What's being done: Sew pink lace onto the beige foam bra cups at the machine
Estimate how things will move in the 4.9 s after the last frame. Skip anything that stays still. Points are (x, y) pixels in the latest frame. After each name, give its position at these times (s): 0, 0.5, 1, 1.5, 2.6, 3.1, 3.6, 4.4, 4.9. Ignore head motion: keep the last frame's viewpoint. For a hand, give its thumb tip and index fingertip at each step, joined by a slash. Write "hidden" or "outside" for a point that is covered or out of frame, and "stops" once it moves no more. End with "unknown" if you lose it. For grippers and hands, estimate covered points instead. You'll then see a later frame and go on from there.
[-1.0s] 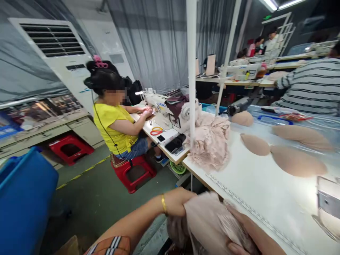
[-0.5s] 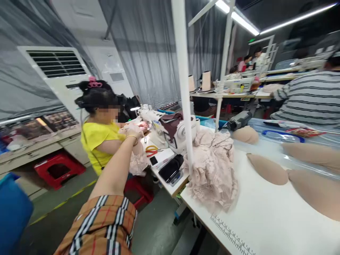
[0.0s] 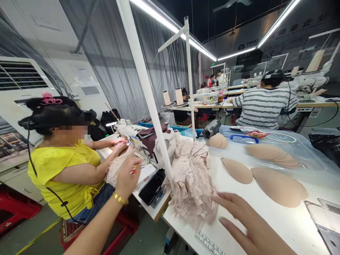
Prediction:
pink lace piece: hidden hidden hidden (226, 196) hidden outside outside stops
beige foam bra cup: (237, 171) (237, 171) (237, 171) (237, 171) (237, 171) (237, 171) (237, 171) (239, 165) (247, 171)
left hand: (140, 162)/(142, 161) (190, 184)/(193, 180) outside (207, 178)/(216, 172) outside outside outside (279, 198)/(271, 183) (284, 179)/(277, 174)
right hand: (220, 215)/(213, 198) (254, 222)/(257, 230) outside/(266, 240) outside unknown

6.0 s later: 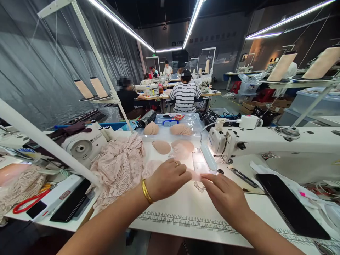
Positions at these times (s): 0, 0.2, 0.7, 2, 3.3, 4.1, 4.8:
pink lace piece: (190, 170) (187, 166) (188, 167) (195, 162) (184, 180) (201, 201) (208, 199)
beige foam bra cup: (194, 175) (194, 175) (196, 170) (200, 163) (184, 183) (202, 208) (210, 202)
left hand: (188, 182)/(184, 182) (194, 186)/(193, 186) (199, 181)/(197, 183) (206, 175)/(202, 176) (174, 191)/(176, 184) (198, 189)/(198, 183) (207, 187)/(207, 181)
right hand: (210, 182)/(202, 182) (210, 181)/(202, 185) (218, 183)/(207, 184) (218, 176)/(214, 180) (201, 179)/(202, 168) (216, 200)/(221, 184) (220, 198)/(224, 180)

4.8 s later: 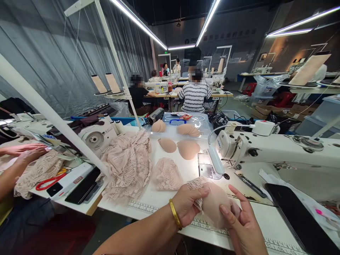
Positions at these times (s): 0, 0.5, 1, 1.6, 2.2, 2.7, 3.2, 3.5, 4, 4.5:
pink lace piece: (211, 201) (211, 197) (215, 204) (217, 200) (216, 191) (213, 188) (215, 183) (216, 180) (215, 179) (213, 181)
beige foam bra cup: (216, 205) (216, 200) (218, 196) (219, 192) (216, 184) (213, 179) (213, 176) (212, 175) (212, 174) (213, 181)
left hand: (212, 189)/(211, 183) (217, 192)/(218, 187) (200, 194)/(204, 198) (203, 191)/(205, 194) (202, 183)/(204, 186) (197, 177)/(199, 181) (208, 180)/(204, 182) (215, 175)/(211, 176) (208, 177)/(209, 178) (204, 187)/(207, 186)
right hand: (224, 202)/(230, 185) (226, 208)/(231, 183) (224, 182)/(214, 183) (226, 180)/(215, 180) (229, 182)/(216, 180) (222, 192)/(218, 197) (230, 186)/(220, 186) (232, 183)/(224, 181) (233, 177)/(225, 174) (227, 182)/(218, 183)

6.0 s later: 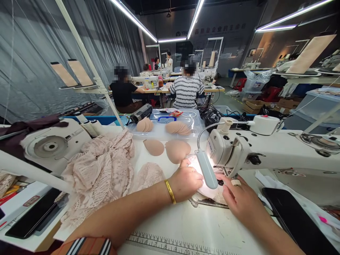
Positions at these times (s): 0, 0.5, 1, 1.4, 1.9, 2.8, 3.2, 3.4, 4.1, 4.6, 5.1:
pink lace piece: (205, 183) (204, 180) (199, 173) (195, 170) (195, 162) (192, 157) stops
pink lace piece: (148, 176) (148, 176) (148, 176) (148, 176) (148, 176) (154, 192) (153, 208) (158, 227) (177, 217) (181, 237) (181, 188)
beige foam bra cup: (205, 183) (204, 180) (199, 173) (196, 170) (196, 162) (193, 156) stops
beige foam bra cup: (177, 151) (177, 151) (177, 151) (177, 151) (177, 151) (177, 151) (177, 151) (177, 151) (175, 149) (184, 200) (186, 179)
right hand: (226, 186)/(215, 177) (226, 183)/(220, 180) (224, 194)/(214, 196) (222, 196)/(214, 199) (218, 189)/(210, 187) (193, 202)/(180, 197) (169, 192)/(167, 198) (185, 209)/(184, 209) (192, 187)/(193, 199) (191, 206)/(190, 203) (206, 206)/(190, 204)

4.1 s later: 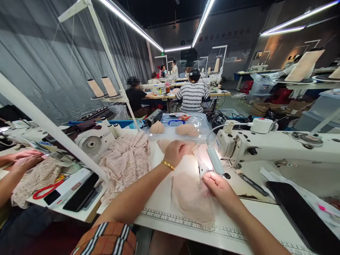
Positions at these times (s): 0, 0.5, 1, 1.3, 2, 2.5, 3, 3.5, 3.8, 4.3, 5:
pink lace piece: (192, 197) (196, 210) (195, 174) (190, 166) (194, 167) (193, 166) (202, 168) (199, 161) (194, 158) (187, 179) (194, 200)
beige foam bra cup: (185, 148) (195, 191) (197, 172) (197, 173) (201, 174) (201, 173) (204, 172) (202, 165) (198, 161) (194, 188) (202, 200)
left hand: (184, 148)/(185, 148) (190, 185)/(187, 176) (184, 172)/(186, 175) (199, 187)/(199, 188) (207, 179)/(202, 182) (211, 182)/(204, 183) (210, 177)/(207, 175) (206, 171)/(207, 171) (199, 170)/(205, 170) (180, 187)/(179, 189) (191, 190)/(194, 180)
right hand: (203, 175)/(204, 185) (203, 188)/(202, 188) (215, 185)/(203, 179) (214, 184)/(204, 185) (223, 183)/(215, 184) (221, 182)/(216, 185) (222, 180)/(220, 184) (223, 180)/(222, 186) (220, 178)/(220, 184) (202, 180)/(203, 172) (206, 194)/(209, 176)

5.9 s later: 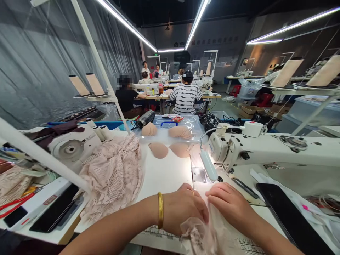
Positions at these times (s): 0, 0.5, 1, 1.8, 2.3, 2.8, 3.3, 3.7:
pink lace piece: (205, 230) (217, 213) (222, 213) (213, 199) (212, 196) (210, 189) (208, 183) (209, 182)
beige foam bra cup: (207, 216) (212, 193) (215, 194) (209, 184) (207, 180) (206, 177) (206, 180) (209, 182)
left hand: (198, 235)/(196, 234) (206, 208)/(204, 208) (211, 210)/(214, 211) (203, 189)/(201, 188) (196, 187)/(197, 188) unknown
right hand: (212, 201)/(205, 202) (218, 186)/(211, 192) (222, 185)/(214, 189) (223, 185)/(215, 187) (222, 187)/(220, 193) (224, 179)/(222, 185) (217, 191)/(212, 180) (226, 181)/(222, 185)

